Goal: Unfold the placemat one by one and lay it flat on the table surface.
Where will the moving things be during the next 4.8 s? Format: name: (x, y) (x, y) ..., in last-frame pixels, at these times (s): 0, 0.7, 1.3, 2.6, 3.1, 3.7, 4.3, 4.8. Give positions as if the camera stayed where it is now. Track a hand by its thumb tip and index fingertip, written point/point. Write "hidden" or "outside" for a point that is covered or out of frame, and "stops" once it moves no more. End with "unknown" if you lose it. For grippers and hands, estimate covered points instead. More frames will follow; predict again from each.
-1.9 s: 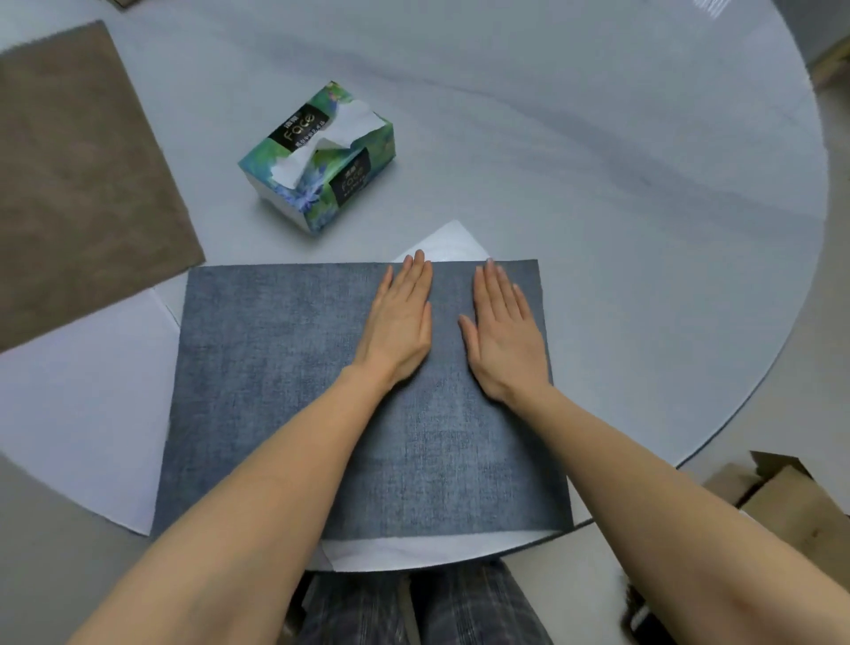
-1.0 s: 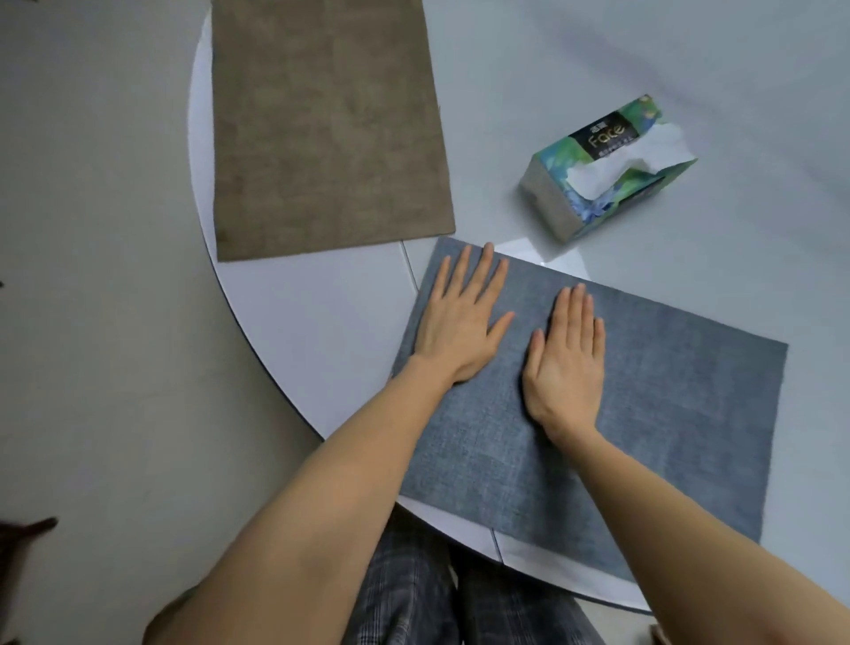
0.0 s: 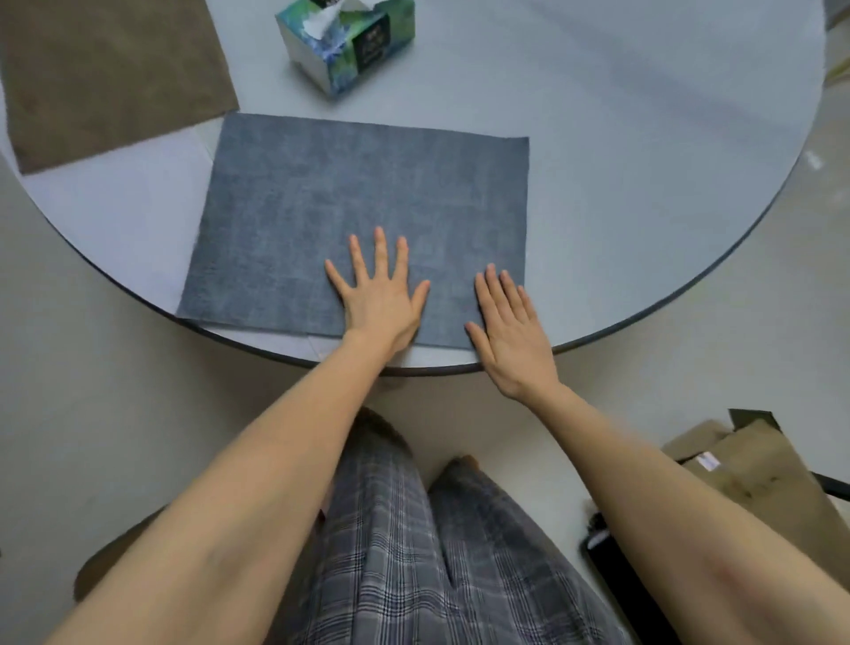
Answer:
left hand: (427, 280)/(398, 237) (428, 254)/(404, 233) (584, 47)/(561, 52) (55, 160)/(62, 159) outside outside outside outside
right hand: (470, 322)/(482, 279) (523, 302)/(513, 284) (659, 46)/(641, 66) (186, 117)/(215, 136) outside/(83, 0) outside outside outside

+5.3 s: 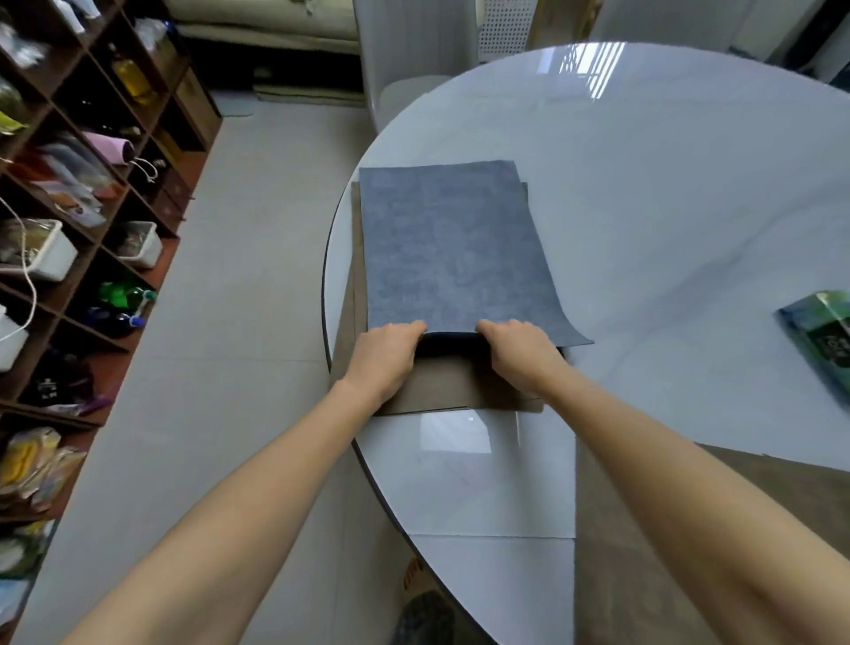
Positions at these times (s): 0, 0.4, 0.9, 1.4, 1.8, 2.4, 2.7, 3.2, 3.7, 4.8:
gray-blue placemat: (454, 250) (579, 313) outside outside outside outside outside outside outside outside
left hand: (412, 332)/(416, 330) (604, 356)/(611, 298) outside outside outside outside outside outside outside outside
right hand: (502, 342)/(488, 335) (711, 359)/(691, 351) outside unknown

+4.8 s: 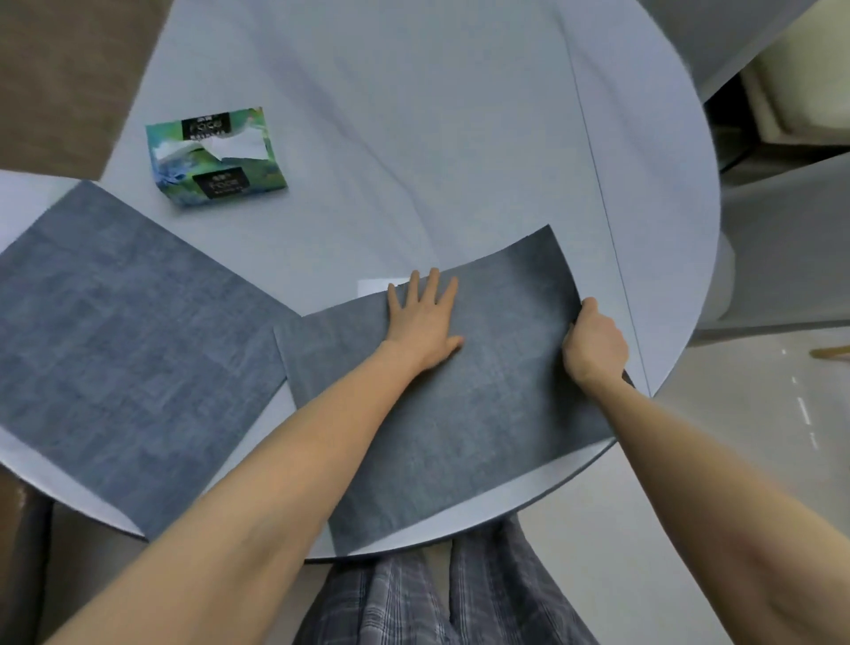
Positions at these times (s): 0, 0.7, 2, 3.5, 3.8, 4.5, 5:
gray-blue placemat: (458, 399) (443, 368) (455, 365) (484, 349) stops
left hand: (462, 336)/(450, 275) (571, 393)/(517, 326) (585, 376)/(526, 323) (384, 499)/(378, 495) (383, 501)/(377, 497) (421, 443)/(398, 409) (406, 459)/(374, 416)
right hand: (589, 328)/(587, 320) (587, 316)/(591, 318) (596, 302)/(599, 301) (446, 517)/(436, 432) (447, 519)/(436, 435) (467, 415)/(457, 378) (465, 408)/(457, 367)

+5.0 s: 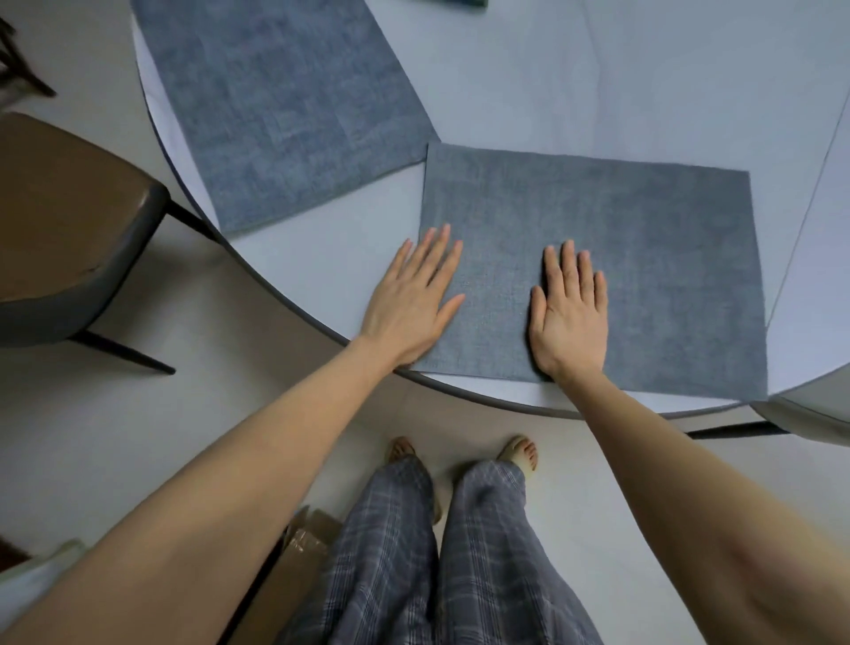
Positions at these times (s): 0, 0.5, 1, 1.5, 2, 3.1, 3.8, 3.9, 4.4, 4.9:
left hand: (459, 292)/(450, 243) (459, 165)/(429, 118) (511, 210)/(502, 164) (619, 226)/(601, 186) (633, 269)/(608, 228) (709, 333)/(673, 312) outside outside outside outside
right hand: (539, 287)/(552, 249) (538, 286)/(552, 250) (606, 192)/(628, 159) (636, 199)/(643, 163) (673, 230)/(694, 191) (781, 379)/(763, 356) outside outside outside outside

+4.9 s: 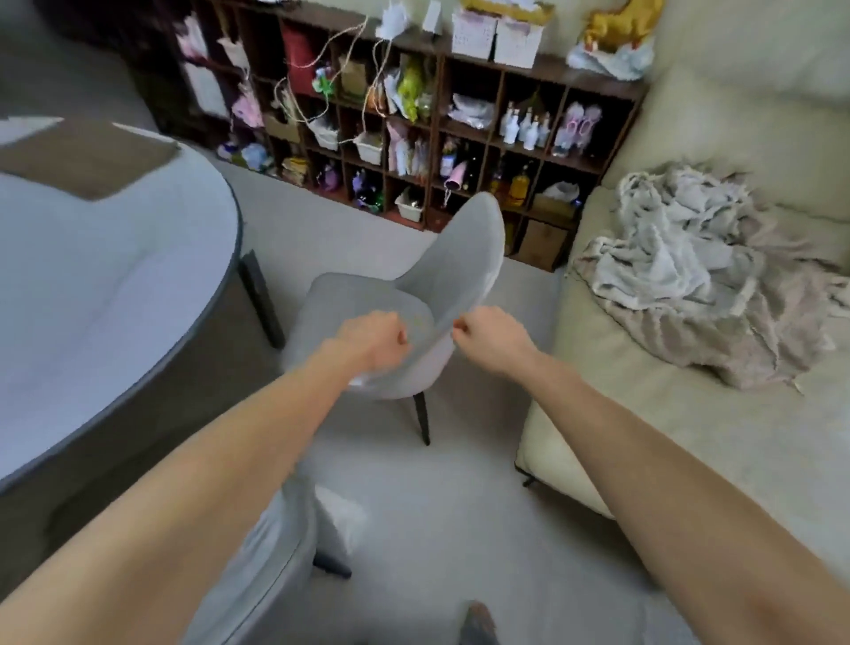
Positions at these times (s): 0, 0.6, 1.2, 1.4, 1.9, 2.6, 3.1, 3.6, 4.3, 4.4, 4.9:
brown placemat: (88, 157) (88, 157) (88, 157) (88, 157) (90, 156) (50, 191) (52, 231) outside (8, 343) (27, 342) (41, 376)
left hand: (398, 340)/(388, 351) (194, 257)/(193, 269) (92, 232)/(82, 237) (96, 240)/(69, 233) (99, 248)/(66, 240) (36, 220)/outside outside outside outside outside (65, 357)/outside
right hand: (462, 327)/(473, 349) (259, 221)/(270, 219) (117, 190)/(115, 183) (102, 194)/(98, 185) (112, 187)/(106, 192) (25, 163)/(25, 165) outside outside (32, 235)/(36, 237) (56, 245)/(51, 247) (103, 286)/(93, 278)

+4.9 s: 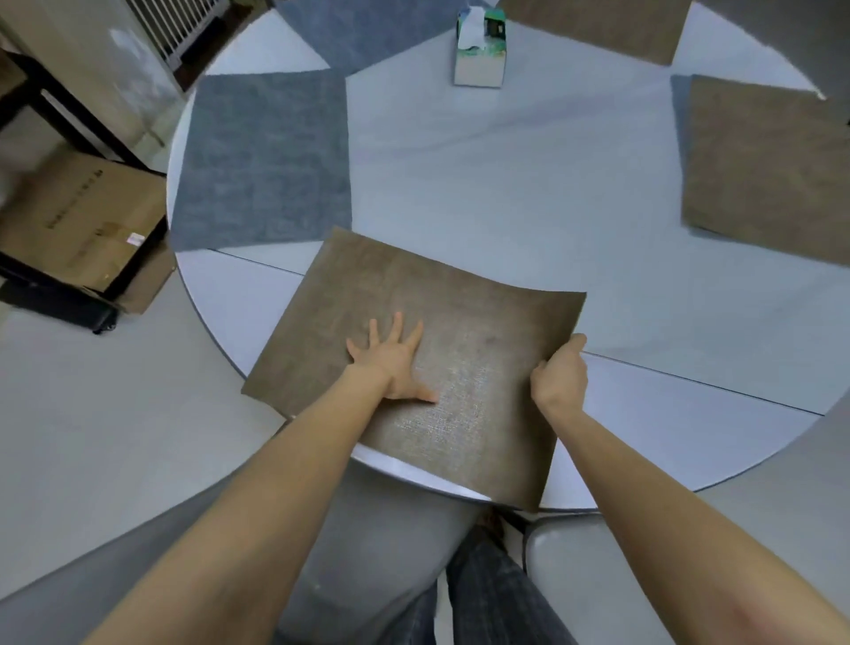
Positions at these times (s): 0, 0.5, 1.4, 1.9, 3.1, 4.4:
brown placemat: (422, 362) (428, 366) (453, 357) (454, 357) (450, 371) (450, 371)
left hand: (437, 398)/(418, 319) (449, 411)/(429, 331) (474, 401)/(446, 323) (474, 399)/(446, 322) (275, 400)/(271, 403) (422, 404)/(387, 364)
right hand: (552, 368)/(562, 345) (556, 380)/(575, 348) (579, 371)/(587, 342) (584, 381)/(599, 346) (370, 429)/(378, 381) (506, 436)/(526, 401)

